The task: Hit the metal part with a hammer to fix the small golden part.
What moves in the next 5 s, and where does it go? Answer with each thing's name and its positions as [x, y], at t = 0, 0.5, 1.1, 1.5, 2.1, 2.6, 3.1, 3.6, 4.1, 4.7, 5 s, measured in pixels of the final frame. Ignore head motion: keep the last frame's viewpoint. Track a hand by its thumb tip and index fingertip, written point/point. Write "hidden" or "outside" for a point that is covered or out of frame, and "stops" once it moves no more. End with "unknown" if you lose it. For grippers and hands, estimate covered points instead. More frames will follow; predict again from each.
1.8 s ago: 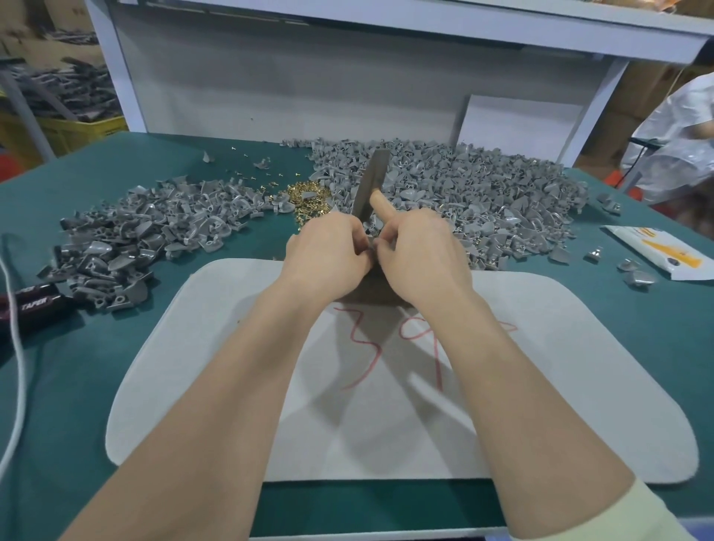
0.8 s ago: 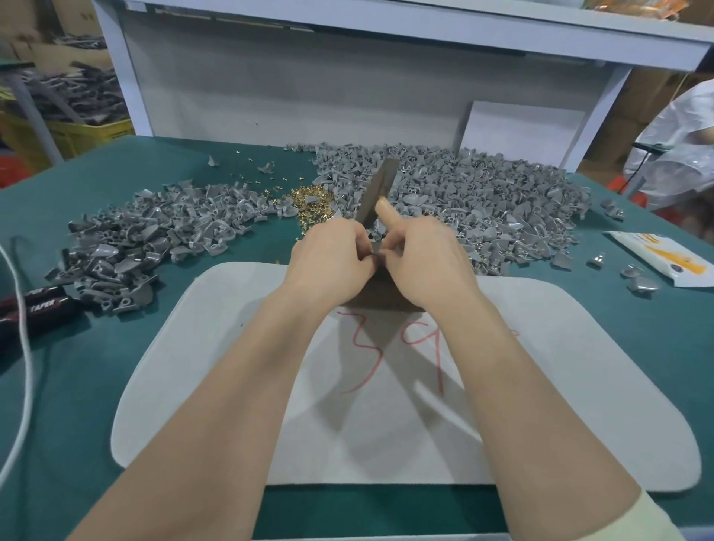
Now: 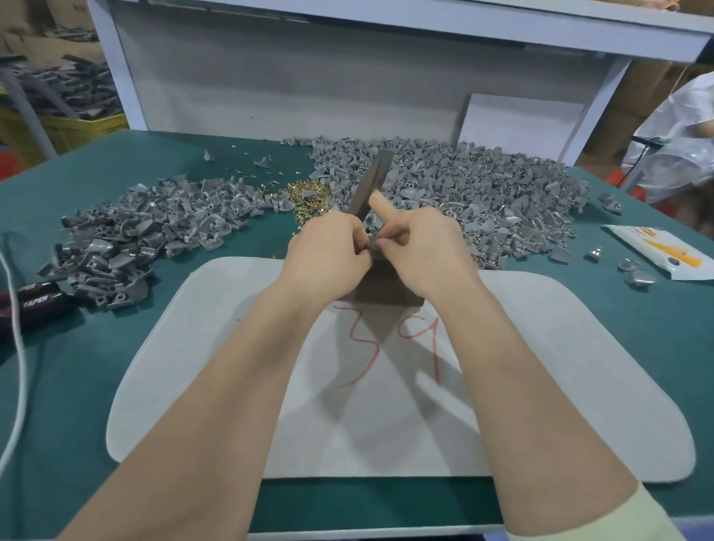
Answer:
hammer with wooden handle: [378, 201] [384, 200] [396, 190] [378, 183] [377, 188] [375, 197] [372, 205] [415, 196] [409, 200] [400, 176] [404, 191]
small grey metal part: [371, 241] [374, 242] [360, 240] [352, 240] [352, 240] [352, 239] [352, 241] [365, 215] [365, 243] stops
left hand: [371, 248]/[369, 252] [372, 249]/[370, 253] [349, 241]/[351, 245] [340, 238]/[337, 244] [343, 239]/[340, 245] [342, 237]/[341, 242] [342, 239]/[341, 242] [359, 213]/[358, 218] [352, 239]/[352, 244] stops
right hand: [377, 238]/[368, 241] [380, 236]/[373, 238] [409, 213]/[394, 190] [402, 207]/[384, 171] [402, 210]/[383, 173] [394, 204]/[380, 178] [398, 224]/[376, 190] [409, 184]/[412, 192] [409, 192]/[409, 199] [416, 201]/[403, 175] [416, 201]/[408, 185]

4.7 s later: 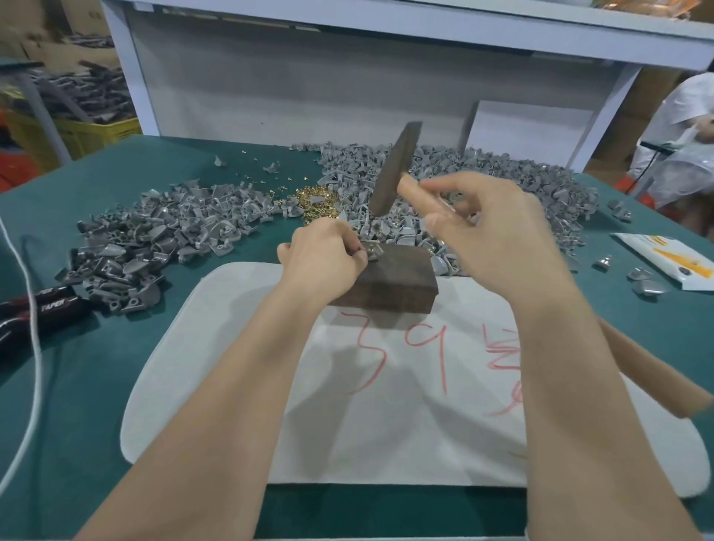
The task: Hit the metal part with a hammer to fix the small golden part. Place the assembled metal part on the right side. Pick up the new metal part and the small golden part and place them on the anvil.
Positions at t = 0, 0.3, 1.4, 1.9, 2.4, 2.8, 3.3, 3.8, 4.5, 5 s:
hammer with wooden handle: [409, 187] [413, 202] [379, 237] [379, 237] [379, 237] [379, 237] [379, 237] [379, 237] [410, 241] [433, 251]
small grey metal part: [373, 251] [372, 251] [350, 215] hidden hidden hidden hidden hidden hidden hidden
small grey metal part: hidden hidden hidden hidden [284, 185] [328, 193] [243, 178] [278, 162] [353, 243] [376, 261]
left hand: [361, 247]/[361, 252] [359, 249]/[360, 250] [347, 212]/[351, 207] [214, 158]/[203, 131] [254, 166]/[245, 135] [318, 190]/[310, 187] [253, 186]/[242, 178] [274, 169]/[272, 160] [355, 239]/[353, 240] [367, 254]/[372, 254]
right hand: [424, 211]/[412, 185] [424, 210]/[417, 194] [356, 211]/[349, 212] [244, 218]/[235, 225] [280, 186]/[278, 183] [336, 186]/[330, 186] [289, 235]/[288, 235] [333, 159]/[328, 170] [415, 259]/[454, 286] [443, 245]/[467, 273]

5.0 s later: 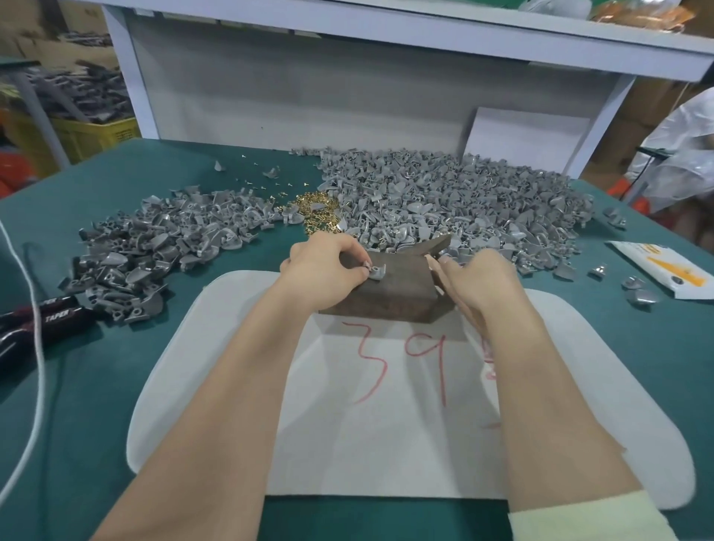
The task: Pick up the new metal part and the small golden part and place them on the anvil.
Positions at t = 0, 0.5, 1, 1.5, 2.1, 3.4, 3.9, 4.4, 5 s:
hammer with wooden handle: [433, 263] [591, 430] [591, 430] [591, 430] [591, 430] [591, 430] [591, 430] [591, 430] [434, 273]
right hand: [443, 254]/[466, 282] [392, 249]/[379, 247] [382, 258]/[374, 257] [380, 257]/[374, 259] [387, 255]/[378, 255] [374, 250]/[372, 255] [376, 252]/[373, 257] [392, 250]/[379, 245] [440, 287]/[460, 297]

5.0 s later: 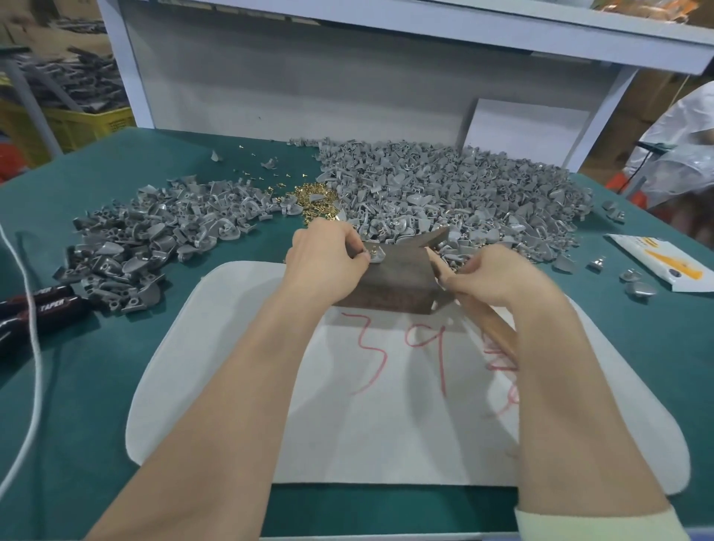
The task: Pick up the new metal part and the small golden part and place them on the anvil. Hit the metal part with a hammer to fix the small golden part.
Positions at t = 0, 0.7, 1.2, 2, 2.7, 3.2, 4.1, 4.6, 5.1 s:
hammer with wooden handle: [436, 262] [389, 192] [404, 203] [415, 204] [398, 193] [385, 212] [403, 192] [411, 174] [382, 191]
small grey metal part: [375, 253] [360, 247] [357, 246] [357, 245] [358, 247] [355, 248] [359, 247] [360, 246] [372, 248]
left hand: [367, 250]/[366, 255] [354, 247]/[349, 255] [364, 248]/[361, 237] [363, 249]/[357, 235] [351, 243]/[346, 246] [352, 246]/[347, 253] [350, 246]/[344, 261] [352, 247]/[350, 255] [373, 252]/[375, 256]
right hand: [439, 279]/[460, 288] [419, 215]/[402, 186] [426, 221]/[409, 200] [418, 215]/[413, 208] [414, 220]/[396, 195] [402, 235]/[381, 209] [417, 213]/[399, 185] [432, 215]/[391, 193] [373, 240]/[372, 240]

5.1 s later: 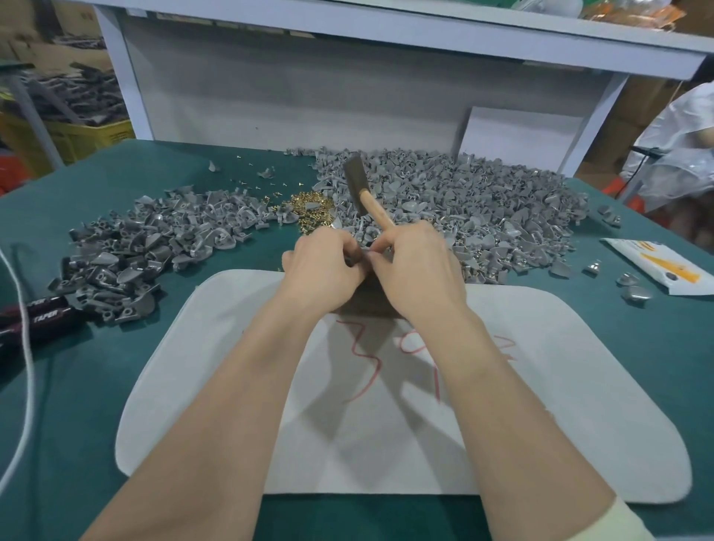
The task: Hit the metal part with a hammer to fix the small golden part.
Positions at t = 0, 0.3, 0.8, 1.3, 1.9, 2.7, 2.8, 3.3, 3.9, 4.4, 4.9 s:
hammer with wooden handle: [367, 199] [368, 207] [371, 205] [374, 209] [380, 211] [374, 208] [373, 207] [372, 206] [362, 210] [363, 215] [385, 211]
right hand: [367, 247]/[366, 247] [371, 246]/[363, 226] [379, 243]/[371, 221] [379, 247]/[366, 230] [380, 250]/[376, 253] [377, 248]/[371, 253] [377, 247]/[369, 241] [383, 248]/[371, 224] [381, 250]/[363, 228] [384, 255]/[367, 254] [383, 254]/[374, 250]

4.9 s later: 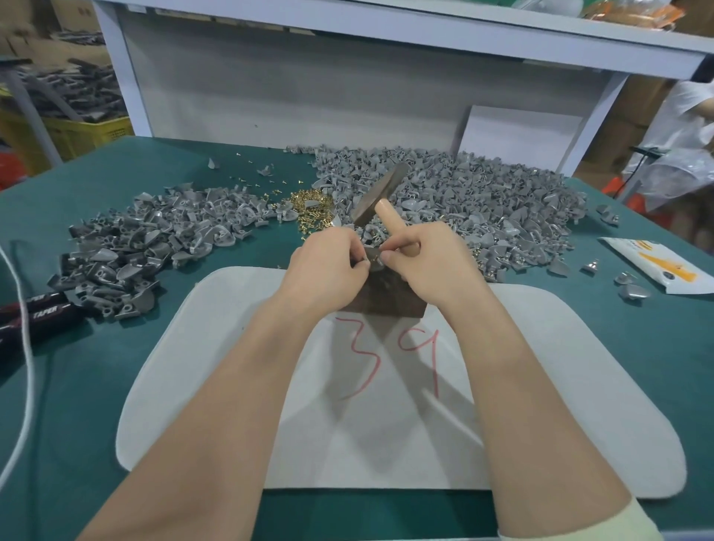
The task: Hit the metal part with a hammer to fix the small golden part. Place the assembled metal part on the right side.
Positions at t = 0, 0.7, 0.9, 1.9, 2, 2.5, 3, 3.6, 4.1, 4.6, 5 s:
hammer with wooden handle: [385, 209] [372, 207] [372, 209] [381, 206] [382, 203] [379, 218] [382, 196] [373, 220] [374, 216] [386, 255] [386, 256]
small grey metal part: [374, 258] [371, 257] [370, 258] [353, 250] [352, 251] [353, 253] [353, 251] [354, 252] [352, 251] [340, 227] [352, 214]
left hand: [365, 258]/[364, 263] [370, 257]/[364, 261] [371, 256]/[363, 261] [349, 252]/[343, 246] [346, 252]/[345, 253] [344, 248]/[343, 256] [341, 247]/[339, 256] [342, 250]/[341, 257] [343, 249]/[343, 254] [340, 219]/[336, 223] [345, 217]/[349, 212]
right hand: [382, 252]/[374, 248] [377, 249]/[366, 237] [380, 251]/[369, 246] [407, 234]/[393, 194] [409, 230]/[394, 193] [407, 235]/[387, 209] [411, 219]/[392, 186] [400, 237]/[379, 208] [402, 234]/[384, 205] [405, 269]/[398, 261] [361, 205]/[348, 208]

